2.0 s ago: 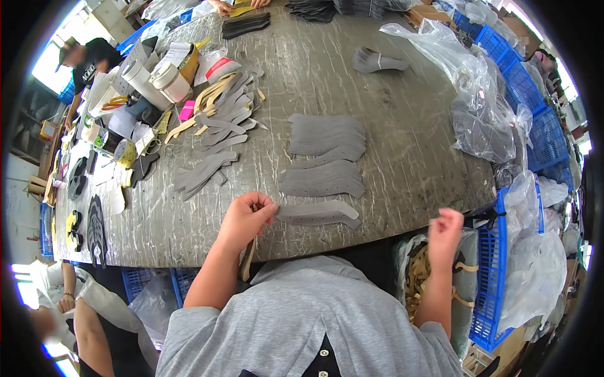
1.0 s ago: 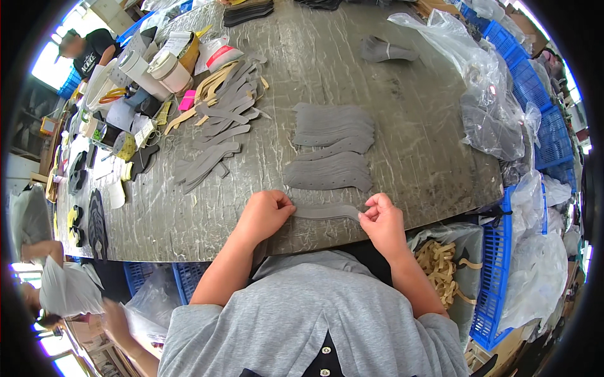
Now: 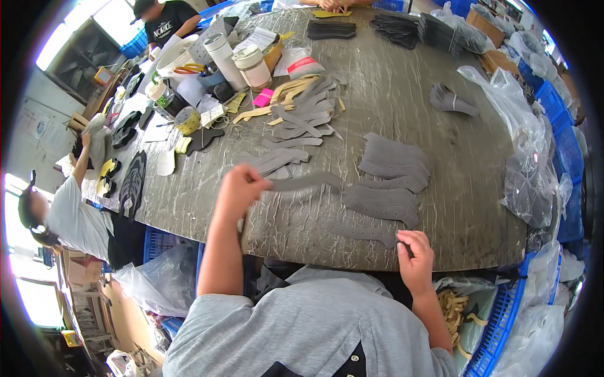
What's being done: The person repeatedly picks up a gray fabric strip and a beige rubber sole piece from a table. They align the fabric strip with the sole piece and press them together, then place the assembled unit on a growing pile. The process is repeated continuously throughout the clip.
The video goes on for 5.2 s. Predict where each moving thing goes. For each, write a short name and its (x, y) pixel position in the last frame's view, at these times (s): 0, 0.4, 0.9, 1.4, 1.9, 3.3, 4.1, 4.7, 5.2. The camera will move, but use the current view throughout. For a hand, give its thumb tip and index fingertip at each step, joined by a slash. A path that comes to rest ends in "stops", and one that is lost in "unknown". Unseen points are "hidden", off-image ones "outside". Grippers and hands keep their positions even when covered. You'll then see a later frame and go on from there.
gray fabric strip: (304, 182) (275, 161) (275, 161) (275, 161) (275, 161) (275, 161) (275, 161) hidden hidden
gray fabric strip: hidden hidden hidden hidden (346, 248) (359, 231) (355, 232) (279, 160) (279, 161)
bunch of paper-backed gray strips: (242, 224) (277, 236) (288, 237) (294, 237) (318, 269) (286, 254) hidden hidden (299, 237)
perforated gray shoe piece: (361, 232) hidden hidden hidden hidden (359, 235) (356, 232) (279, 160) hidden
fanned stack of gray shoe pieces: (380, 203) (380, 203) (380, 203) (380, 203) (380, 203) (380, 203) (380, 203) (366, 211) (377, 211)
left hand: (269, 184)/(263, 184) (355, 247)/(352, 190) (371, 276)/(383, 205) (368, 281)/(383, 206) (368, 219)/(378, 212) (327, 223)/(324, 221) (329, 224)/(327, 220) (268, 180)/(257, 161) (371, 280)/(388, 209)
right hand: (399, 245)/(400, 237) (351, 235)/(350, 233) (360, 241)/(357, 240) (358, 242)/(355, 241) (366, 238)/(369, 239) (387, 238)/(394, 236) (384, 250)/(372, 236) (380, 232)/(382, 211) (366, 243)/(361, 240)

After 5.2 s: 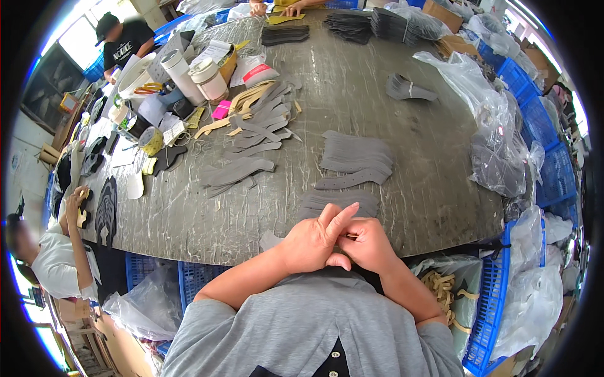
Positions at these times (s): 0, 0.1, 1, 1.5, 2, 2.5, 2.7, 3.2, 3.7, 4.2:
gray fabric strip: hidden hidden (350, 204) (344, 225) (341, 222) (340, 221) (334, 221) (247, 172) (241, 175) (241, 175)
bunch of paper-backed gray strips: (271, 240) (272, 242) hidden hidden hidden hidden hidden hidden (262, 242) (258, 243)
beige backing paper: hidden hidden (409, 214) (387, 248) (381, 227) (368, 225) (362, 224) hidden hidden hidden
left hand: (349, 273)/(354, 201) (347, 276)/(353, 205) (306, 208)/(303, 206) (307, 221)/(304, 219) (307, 218)/(305, 214) (309, 215)/(305, 211) (310, 215)/(305, 212) (219, 185)/(211, 174) (348, 265)/(343, 193) (346, 265)/(335, 189)
right hand: (337, 238)/(333, 236) (336, 241)/(332, 239) (436, 195)/(438, 197) (370, 227)/(376, 226) (366, 225)/(372, 224) (365, 225)/(373, 221) (353, 222)/(364, 220) (368, 212)/(374, 215) (331, 228)/(327, 225) (331, 234)/(330, 231)

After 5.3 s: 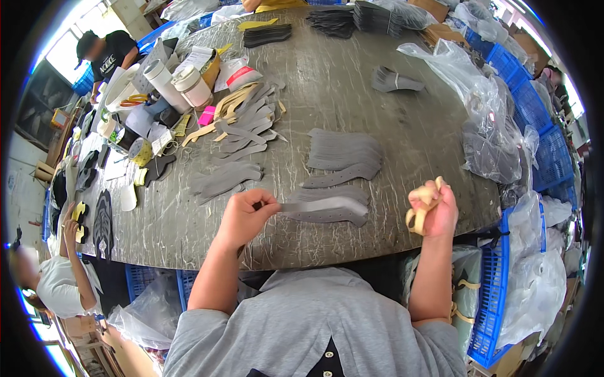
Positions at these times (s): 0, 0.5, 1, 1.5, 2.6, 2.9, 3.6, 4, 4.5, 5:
gray fabric strip: (323, 205) (330, 218) (328, 215) (323, 215) (231, 181) (231, 181) hidden hidden hidden hidden
gray fabric strip: hidden hidden hidden hidden hidden hidden (322, 196) (328, 212) stops
bunch of paper-backed gray strips: (241, 252) (255, 253) hidden hidden (255, 245) (253, 247) (249, 251) hidden hidden hidden
beige backing paper: (422, 205) (378, 241) (371, 239) (391, 246) (345, 263) (335, 259) (431, 248) hidden hidden hidden
left hand: (281, 210)/(277, 208) (294, 216)/(290, 215) (295, 214)/(291, 212) (297, 211)/(291, 209) (331, 267)/(317, 185) (309, 226)/(318, 185) (283, 205)/(280, 204) (287, 216)/(284, 214) (290, 212)/(287, 209) (292, 213)/(290, 210)
right hand: (436, 184)/(434, 188) (359, 219)/(366, 214) (358, 216)/(365, 214) (354, 220)/(343, 213) (316, 232)/(313, 228) (314, 228)/(315, 229) (439, 230)/(442, 230) (421, 245)/(428, 245) (352, 211)/(358, 206) (353, 213)/(358, 209)

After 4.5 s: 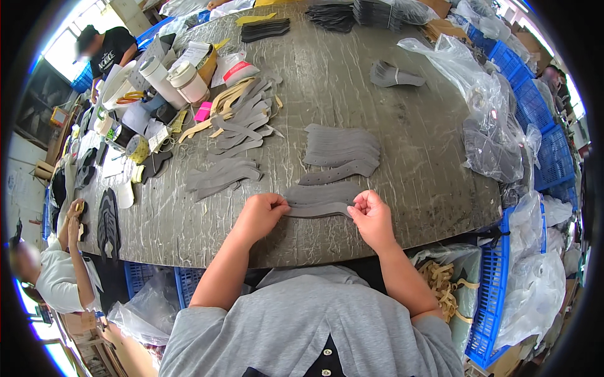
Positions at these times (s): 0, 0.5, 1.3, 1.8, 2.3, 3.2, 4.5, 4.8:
gray fabric strip: (319, 209) (320, 210) (316, 209) (317, 208) (314, 208) (230, 182) stops
bunch of paper-backed gray strips: hidden hidden hidden hidden hidden (236, 245) (233, 228) (241, 265)
beige backing paper: hidden hidden hidden hidden hidden hidden (354, 203) (381, 255)
left hand: (286, 209)/(284, 206) (288, 210)/(286, 207) (291, 210)/(287, 207) (293, 216)/(288, 213) (291, 204)/(286, 204) (319, 239)/(305, 190) (309, 219)/(309, 215) (274, 224)/(271, 224)
right hand: (349, 208)/(355, 204) (351, 210)/(355, 206) (347, 214)/(340, 203) (339, 225)/(318, 212) (341, 224)/(317, 212) (317, 232)/(315, 220) (362, 191)/(359, 191) (372, 215)/(376, 205)

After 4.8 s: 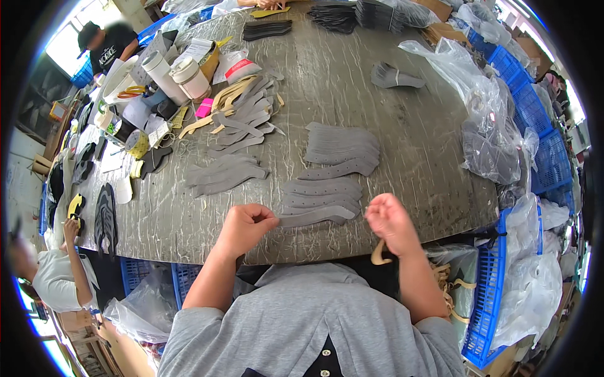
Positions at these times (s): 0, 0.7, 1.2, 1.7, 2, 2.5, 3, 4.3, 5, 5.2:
gray fabric strip: (316, 216) (311, 218) (308, 216) (305, 216) (300, 211) (232, 180) (232, 180) (232, 180) hidden hidden
bunch of paper-backed gray strips: (240, 261) hidden hidden hidden hidden (213, 242) (248, 240) hidden hidden hidden
perforated gray shoe piece: (321, 201) (321, 201) (321, 201) (321, 201) (314, 209) (301, 224) hidden (315, 205) stops
beige backing paper: (379, 253) (362, 252) hidden hidden hidden hidden hidden (375, 244) (369, 247) (358, 211)
left hand: (273, 221)/(271, 220) (277, 221)/(273, 219) (277, 219)/(272, 217) (279, 218)/(273, 215) (263, 214)/(259, 211) (282, 215)/(266, 180) (340, 255)/(332, 192) (287, 229)/(284, 229) stops
right hand: (371, 213)/(375, 203) (343, 215)/(348, 213) (342, 218)/(338, 213) (340, 224)/(325, 214) (350, 218)/(348, 204) (325, 226)/(322, 214) (310, 238)/(316, 232) (351, 213)/(358, 209) (351, 213)/(357, 208) (351, 212)/(352, 205)

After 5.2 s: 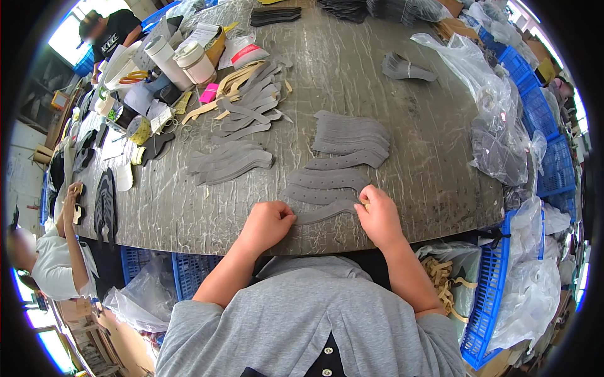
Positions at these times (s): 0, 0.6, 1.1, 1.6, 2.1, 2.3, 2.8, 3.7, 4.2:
gray fabric strip: (326, 212) (321, 212) (242, 171) stops
gray fabric strip: hidden hidden hidden hidden hidden (318, 234) (321, 196) (324, 209) (324, 209)
bunch of paper-backed gray strips: hidden hidden hidden (257, 233) (254, 238) (253, 239) (250, 244) hidden hidden
perforated gray shoe piece: (322, 196) (322, 196) (307, 208) hidden hidden hidden (323, 207) stops
beige backing paper: (365, 204) (403, 229) (344, 220) (344, 237) (343, 257) (348, 247) (409, 203) (372, 207) (362, 212)
left hand: (293, 217)/(289, 215) (287, 213)/(283, 211) (269, 200)/(254, 166) (347, 257)/(346, 188) (335, 242)/(345, 198) (315, 201)/(323, 195) (276, 196)/(274, 199) (289, 207)/(283, 208) (290, 207)/(284, 207)
right hand: (358, 205)/(360, 198) (356, 216)/(346, 204) (332, 223)/(331, 212) (318, 234)/(322, 227) (319, 231)/(320, 227) (342, 207)/(339, 211) (433, 173)/(429, 176) (357, 212)/(364, 208) (357, 213)/(361, 207)

